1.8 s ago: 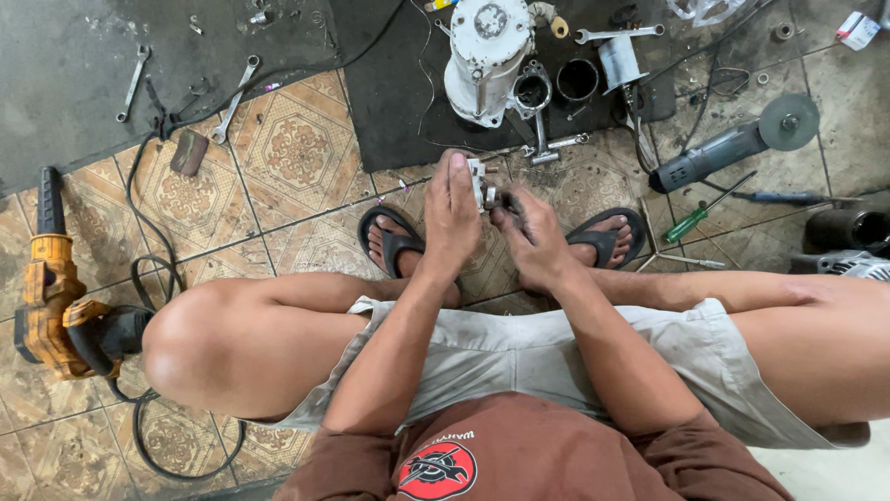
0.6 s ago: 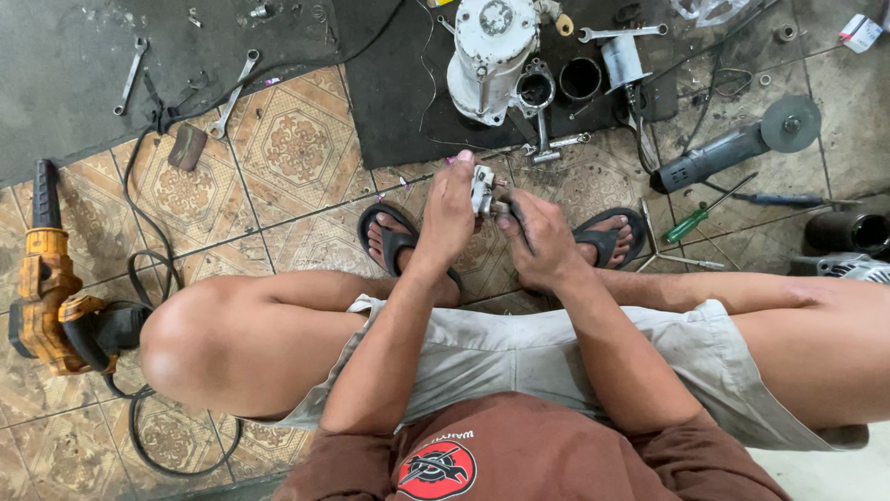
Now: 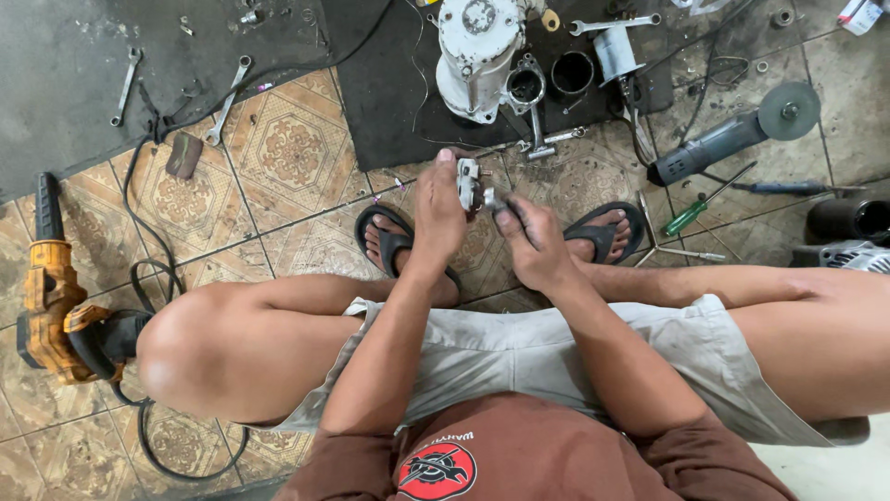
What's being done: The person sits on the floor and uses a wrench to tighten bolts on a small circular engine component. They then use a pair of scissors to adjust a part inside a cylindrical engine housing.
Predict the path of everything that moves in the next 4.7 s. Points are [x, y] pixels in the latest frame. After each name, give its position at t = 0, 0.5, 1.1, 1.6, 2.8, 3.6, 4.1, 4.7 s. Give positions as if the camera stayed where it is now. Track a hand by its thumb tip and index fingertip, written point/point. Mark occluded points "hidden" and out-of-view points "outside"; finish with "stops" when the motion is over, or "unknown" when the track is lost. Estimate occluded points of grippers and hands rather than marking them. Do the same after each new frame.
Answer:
small round metal engine component: [469, 185] [476, 194] [478, 177] [477, 185] [490, 175] [485, 196] [484, 191] [492, 198]
long silver ring wrench: [498, 206] [499, 213] [508, 270] [498, 205] [529, 235] [543, 217] [537, 223] [543, 226]
left hand: [446, 150]/[471, 171] [455, 157]/[475, 194] [470, 164]/[470, 154] [456, 153]/[475, 189] [486, 145]/[495, 160] [488, 154]/[498, 184] [477, 148]/[487, 187] [500, 154]/[504, 182]
right hand: [500, 213]/[503, 217] [491, 219]/[496, 199] [509, 206]/[507, 236] [494, 216]/[498, 211] [517, 199]/[508, 206] [501, 221]/[518, 215] [492, 220]/[506, 217] [499, 223]/[507, 216]

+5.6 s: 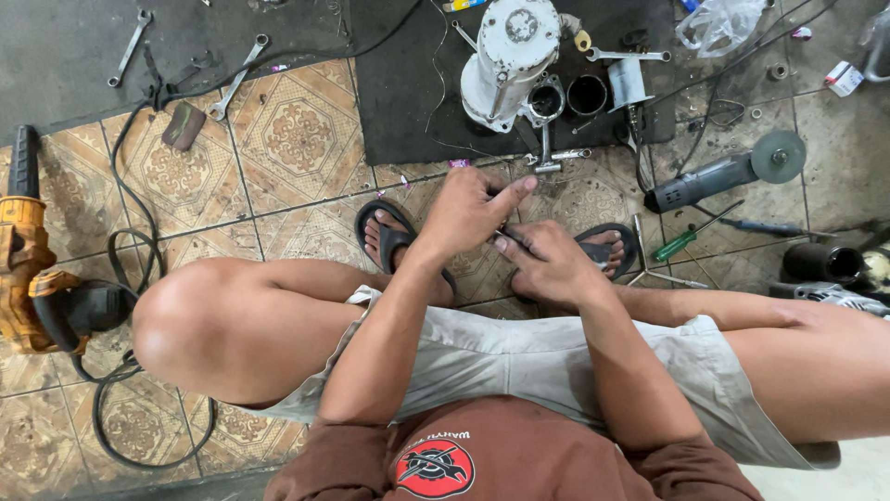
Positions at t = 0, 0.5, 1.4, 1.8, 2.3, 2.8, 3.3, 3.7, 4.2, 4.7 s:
small round metal engine component: [494, 220] [490, 229] [488, 218] [492, 233] [492, 223] [489, 203] [499, 212] [512, 222] [526, 215] [529, 203]
long silver ring wrench: [542, 250] [526, 262] [544, 258] [552, 257] [552, 252] [517, 247] [522, 253] [549, 288] [566, 287] [573, 293]
left hand: [532, 183]/[505, 206] [477, 187]/[503, 225] [482, 158]/[498, 215] [505, 176]/[498, 226] [500, 168]/[494, 217] [484, 155]/[503, 195] [509, 171]/[511, 203] [522, 178]/[514, 208] [522, 169]/[536, 211] [515, 161]/[536, 188]
right hand: [497, 246]/[513, 250] [500, 258]/[507, 277] [502, 254]/[514, 265] [500, 263]/[507, 257] [505, 261]/[518, 257] [503, 241]/[505, 258] [508, 243]/[511, 262] [513, 245]/[522, 259] [540, 251]/[537, 260] [533, 223]/[549, 184]

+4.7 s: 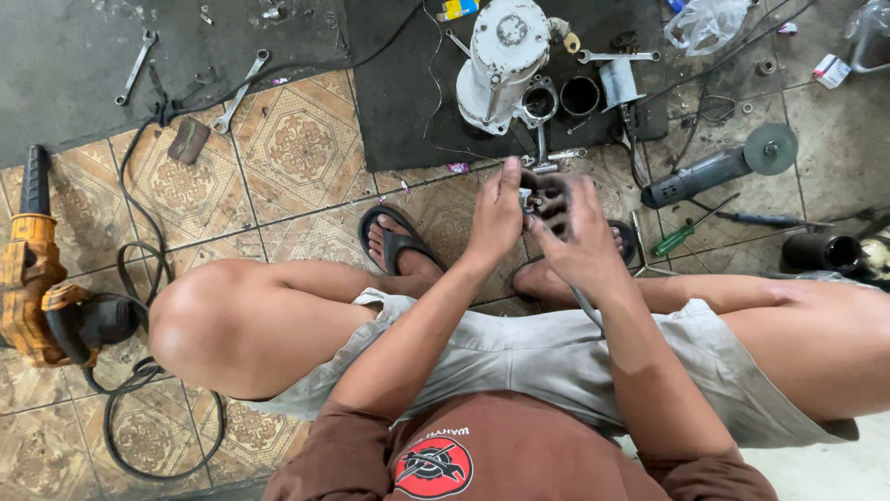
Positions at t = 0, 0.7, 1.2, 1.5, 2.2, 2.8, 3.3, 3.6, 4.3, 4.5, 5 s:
small round metal engine component: [527, 202] [536, 217] [526, 204] [530, 214] [509, 230] [531, 220] [554, 216] [569, 214] [586, 221] [586, 226] [514, 198]
long silver ring wrench: [574, 288] [573, 300] [564, 280] [558, 275] [543, 265] [559, 267] [574, 268] [582, 269] [603, 277] [606, 281] [569, 248]
left hand: [512, 161]/[534, 187] [521, 179]/[549, 208] [509, 171]/[536, 196] [525, 182]/[537, 203] [519, 189]/[523, 224] [528, 185]/[537, 209] [528, 188]/[538, 215] [558, 185]/[567, 210] [570, 190]/[587, 194] [566, 200]/[584, 192] [495, 168]/[528, 180]
right hand: [532, 221]/[546, 183] [567, 222]/[574, 200] [533, 223]/[539, 203] [533, 230]/[533, 224] [518, 244]/[526, 222] [533, 226]/[544, 180] [540, 190]/[530, 188] [577, 175]/[552, 174] [583, 165]/[558, 191] [574, 175]/[552, 196] [547, 242]/[548, 252]

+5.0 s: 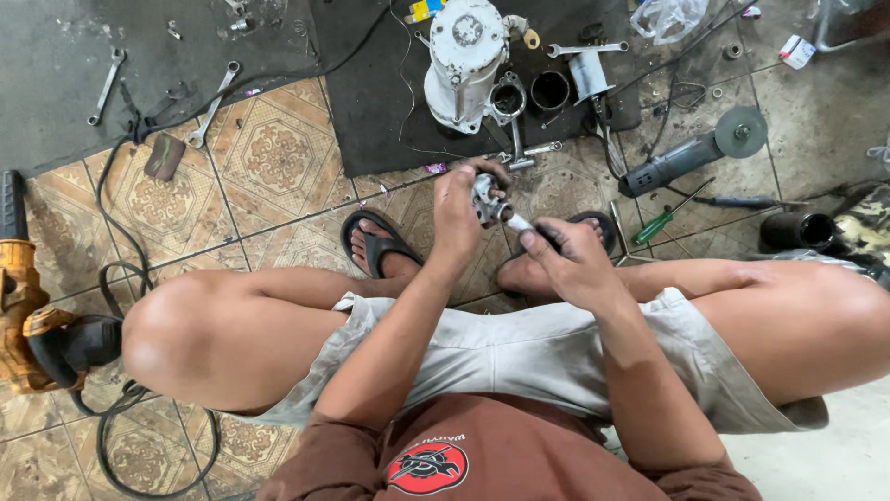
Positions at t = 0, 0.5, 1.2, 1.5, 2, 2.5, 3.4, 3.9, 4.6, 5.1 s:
small round metal engine component: [488, 196] [476, 172] [495, 157] [498, 165] [518, 179] [514, 188] [489, 197] [480, 203] stops
long silver ring wrench: [545, 242] [544, 173] hidden hidden hidden hidden hidden [573, 198] stops
left hand: [467, 167]/[501, 177] [452, 144]/[495, 148] [465, 146]/[488, 152] [465, 144]/[499, 156] [486, 157]/[516, 181] [484, 161]/[497, 184] [456, 169]/[505, 188] [458, 174]/[505, 196] stops
right hand: [524, 238]/[526, 247] [533, 174]/[544, 163] [517, 189]/[519, 136] [519, 191]/[523, 145] [533, 207]/[538, 151] [535, 212]/[544, 163] [508, 217]/[537, 188] [495, 226]/[520, 205] [496, 224]/[519, 209] [497, 231]/[518, 214]

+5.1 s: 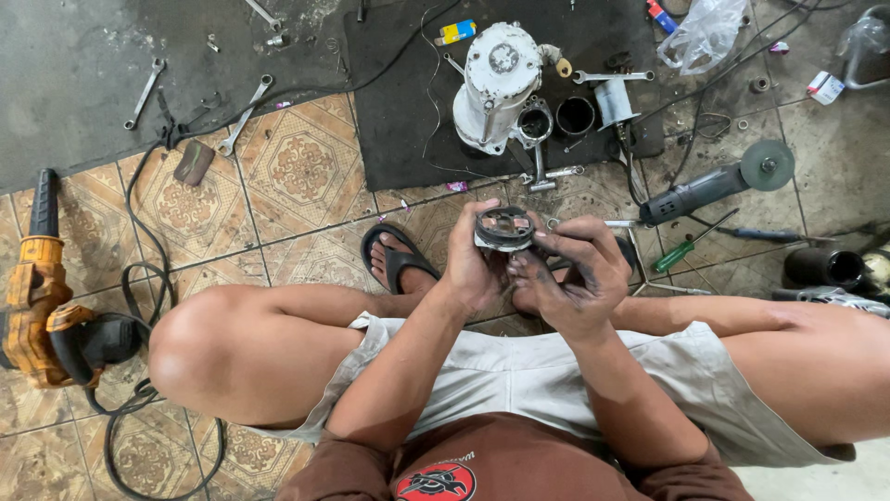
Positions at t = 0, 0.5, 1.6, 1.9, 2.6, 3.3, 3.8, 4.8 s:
small round metal engine component: [505, 230] [506, 230] [509, 231] [512, 228] [504, 257] [535, 243] hidden hidden
silver cylindrical motor housing: [613, 102] [613, 102] [613, 102] [613, 102] [613, 102] [619, 80] [689, 2] [639, 40]
left hand: [484, 197]/[529, 225] [483, 198]/[529, 224] [480, 200]/[521, 214] [484, 188]/[527, 222] [493, 227]/[510, 244] [533, 217]/[533, 223] [552, 236]/[534, 215] [571, 197]/[571, 49]
right hand: [520, 254]/[543, 238] [519, 252]/[544, 238] [524, 255]/[556, 216] [658, 200]/[673, 151] [612, 106]/[648, 90] [596, 122]/[621, 91] [643, 116]/[667, 34] [590, 180]/[594, 67]

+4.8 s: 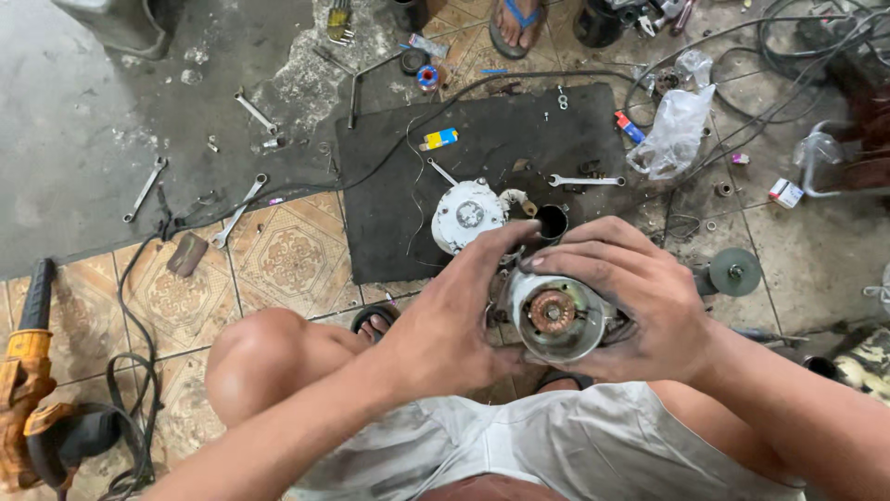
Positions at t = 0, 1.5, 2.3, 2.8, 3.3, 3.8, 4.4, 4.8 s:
silver cylindrical motor housing: [556, 315] [474, 297] [446, 342] [472, 316] [446, 298] [424, 292] [413, 313] [412, 299]
left hand: [530, 355]/[525, 228] [531, 340]/[516, 258] [450, 325]/[461, 356] [468, 367]/[452, 303] [475, 336]/[446, 269] [467, 329]/[428, 259] [447, 362]/[420, 298] [447, 345]/[419, 286]
right hand: [545, 348]/[541, 258] [538, 340]/[529, 279] [611, 300]/[602, 238] [608, 280]/[600, 224] [602, 286]/[589, 238] [599, 260]/[590, 222] [631, 246]/[638, 237] [592, 253]/[614, 226]

